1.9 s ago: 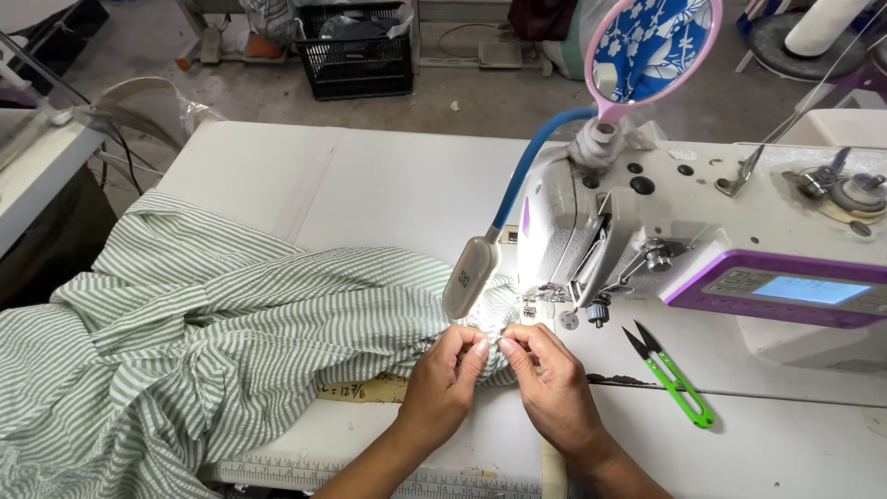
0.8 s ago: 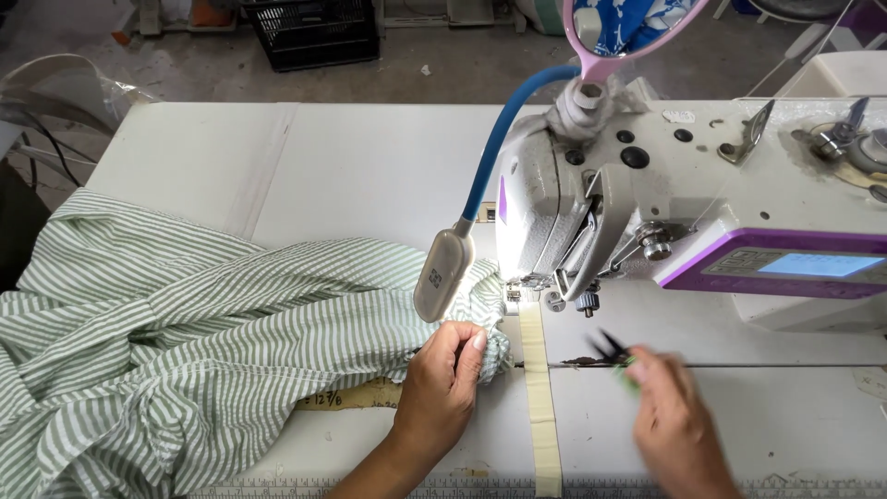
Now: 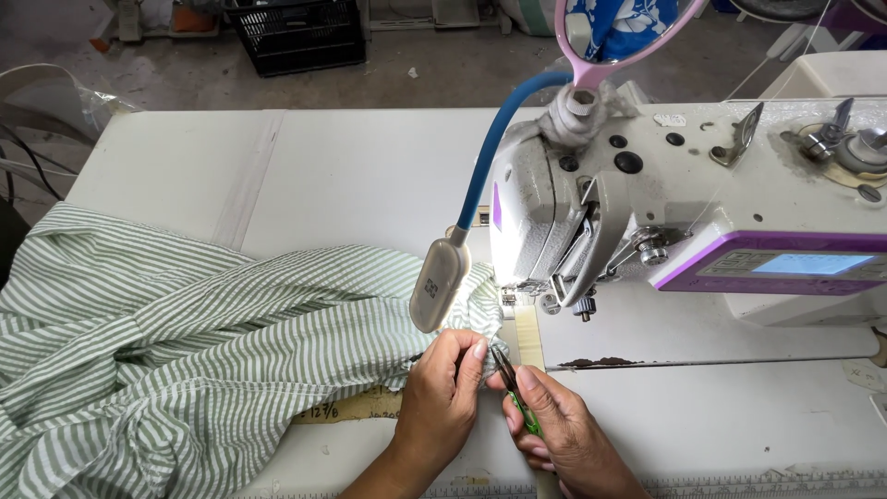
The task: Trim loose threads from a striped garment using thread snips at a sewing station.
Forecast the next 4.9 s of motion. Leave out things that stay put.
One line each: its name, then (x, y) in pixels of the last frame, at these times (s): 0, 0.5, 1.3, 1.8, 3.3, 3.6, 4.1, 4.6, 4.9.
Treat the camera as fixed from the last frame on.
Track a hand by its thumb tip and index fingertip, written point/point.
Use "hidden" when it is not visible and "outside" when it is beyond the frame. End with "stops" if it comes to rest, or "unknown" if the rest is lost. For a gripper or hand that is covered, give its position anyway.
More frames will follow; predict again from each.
green thread snips: (518, 398) (520, 399) (519, 406) (544, 363) (547, 409) (537, 404) (539, 406) (543, 390) (546, 380)
green and white striped garment: (222, 353) (226, 354) (227, 353) (225, 357) (249, 352) stops
left hand: (478, 346)/(481, 359) (480, 347)/(483, 358) (483, 349)/(486, 360) (494, 356)/(491, 355) (496, 347)/(499, 360) (493, 348)/(496, 363) (497, 351)/(499, 366) stops
right hand: (523, 372)/(485, 388) (522, 373)/(485, 381) (512, 371)/(490, 386) (509, 351)/(505, 353) (535, 383)/(506, 399) (535, 380)/(504, 399) (537, 382)/(504, 396) (525, 380)/(508, 400) (539, 381)/(517, 392)

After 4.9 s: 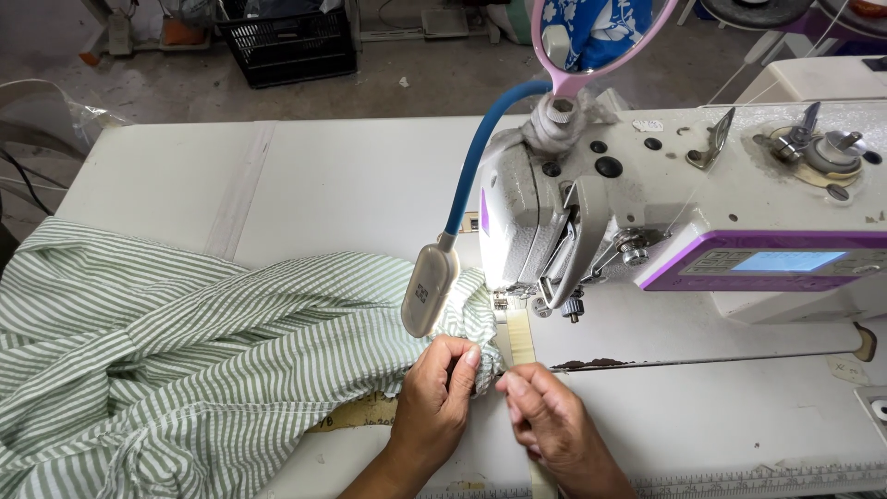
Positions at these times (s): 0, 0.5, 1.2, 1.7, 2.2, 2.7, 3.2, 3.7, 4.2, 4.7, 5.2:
green thread snips: (515, 379) (518, 361) (517, 369) (522, 363) (518, 362) (515, 363) (516, 368) (514, 366) (508, 368) (518, 368) (514, 364)
right hand: (514, 382)/(495, 394) (498, 350)/(498, 350) (488, 357)/(484, 358) (499, 360)/(508, 335) (497, 361)/(505, 341) (490, 361)/(500, 339) (487, 371)/(494, 337) (485, 364)/(497, 339) (488, 362)/(490, 345) (487, 357)/(488, 358) (482, 367)/(493, 340)

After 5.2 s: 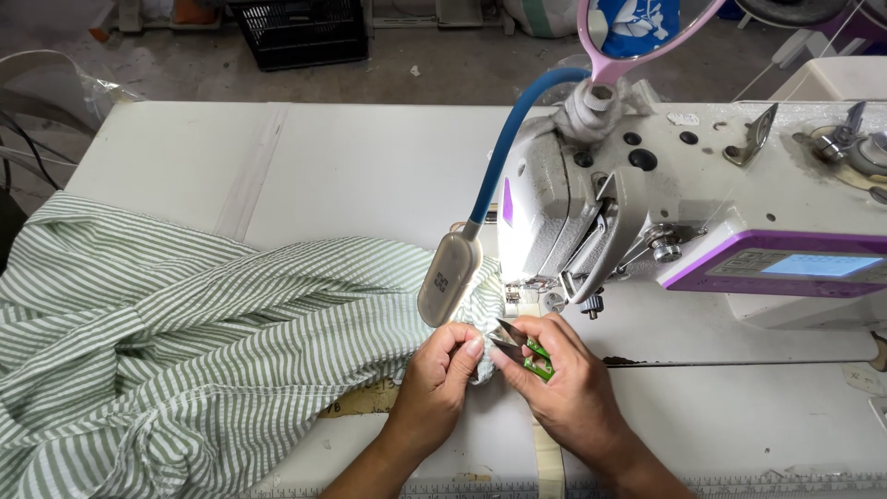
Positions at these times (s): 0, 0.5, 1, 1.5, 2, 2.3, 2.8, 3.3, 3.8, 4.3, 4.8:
green thread snips: (532, 358) (537, 369) (538, 368) (538, 365) (567, 366) (536, 359) (539, 362) stops
right hand: (499, 359)/(510, 333) (521, 363)/(532, 342) (520, 361)/(532, 342) (514, 362)/(526, 336) (518, 365)/(521, 341) (499, 348)/(497, 345) (516, 358)/(529, 329) (521, 359)/(531, 340) (516, 357)/(527, 340) (506, 367)/(515, 334) (504, 368)/(513, 335)

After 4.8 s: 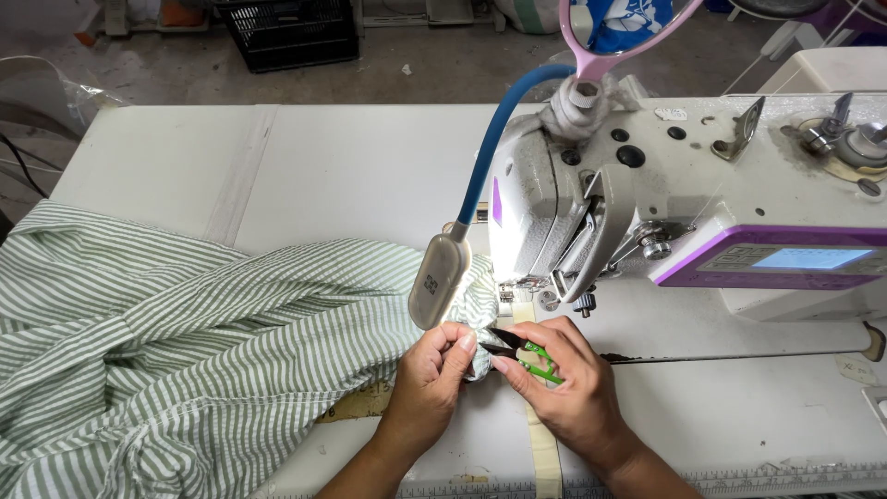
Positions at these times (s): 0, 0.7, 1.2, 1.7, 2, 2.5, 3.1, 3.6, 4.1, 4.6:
right hand: (498, 363)/(507, 329) (497, 357)/(507, 325) (501, 346)/(511, 331) (497, 346)/(497, 339) (499, 339)/(499, 345) (521, 349)/(528, 329) (517, 349)/(526, 331) stops

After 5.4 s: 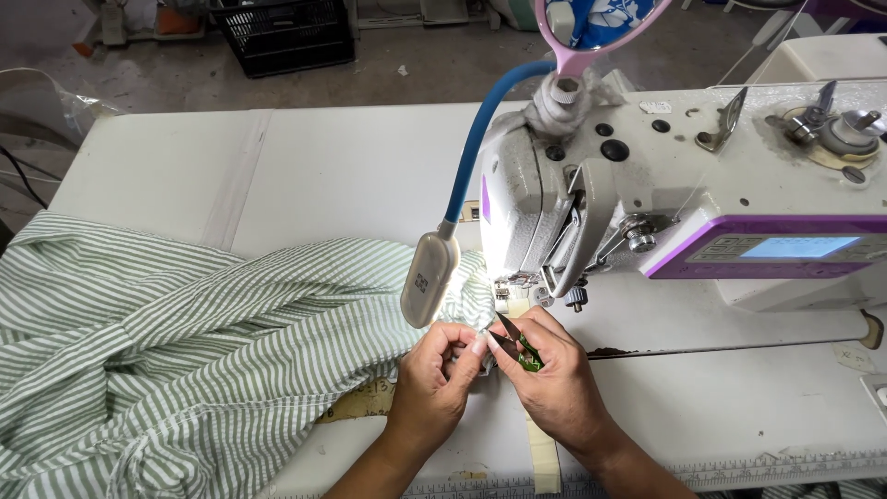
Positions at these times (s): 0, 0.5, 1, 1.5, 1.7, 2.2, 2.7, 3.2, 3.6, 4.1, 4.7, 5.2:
green thread snips: (525, 352) (524, 349) (527, 355) (532, 353) (532, 354) (531, 354) (532, 356) (533, 354) (549, 354) (515, 334) stops
left hand: (480, 345)/(477, 347) (466, 342)/(472, 348) (469, 342)/(476, 350) (469, 342)/(476, 352) (468, 343)/(475, 355) (466, 344)/(472, 358) (467, 344)/(472, 358) (468, 345)/(474, 359) (467, 343)/(471, 359) (458, 339)/(460, 335) (455, 338)/(460, 330) (456, 334)/(467, 332)
right hand: (493, 342)/(491, 335) (491, 343)/(492, 336) (511, 348)/(518, 329) (509, 349)/(516, 329) (508, 350)/(514, 329) (507, 355)/(510, 332) (512, 358)/(510, 334) (513, 354)/(511, 332) (512, 366)/(525, 325) (480, 335)/(474, 331) (475, 330)/(466, 330) (479, 331)/(474, 330)

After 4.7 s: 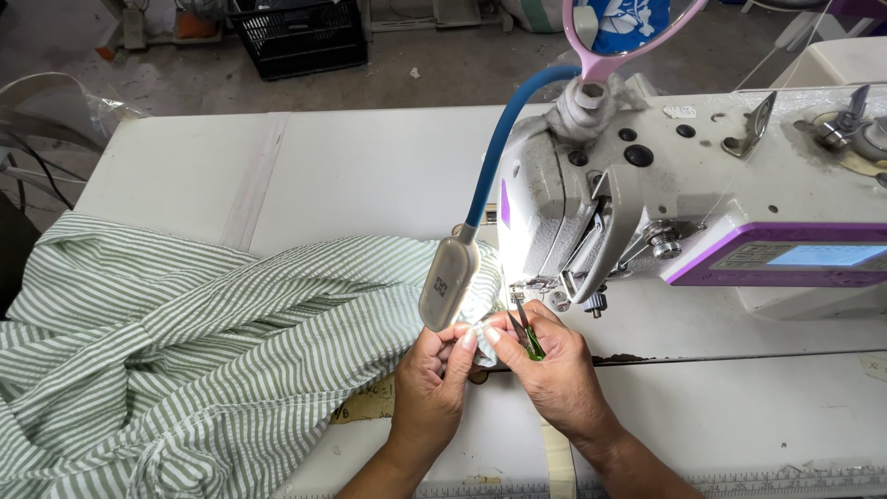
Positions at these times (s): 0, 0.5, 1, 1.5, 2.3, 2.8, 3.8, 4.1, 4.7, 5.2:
green thread snips: (531, 340) (532, 342) (529, 365) (525, 363) (527, 364) (534, 346) (540, 357) stops
left hand: (471, 340)/(476, 332) (472, 337)/(483, 335) (472, 336)/(482, 338) (470, 336)/(482, 341) (473, 336)/(484, 342) (475, 338)/(484, 337) (479, 341)/(487, 341) (478, 339)/(486, 343) (477, 339)/(486, 345) (476, 338)/(485, 357)
right hand: (492, 333)/(483, 333) (495, 334)/(490, 333) (502, 363)/(517, 328) (500, 356)/(507, 331) (503, 353)/(507, 335) (498, 338)/(496, 336) (514, 346)/(518, 321) (520, 347)/(518, 325) (516, 347)/(517, 323) (507, 349)/(512, 322)

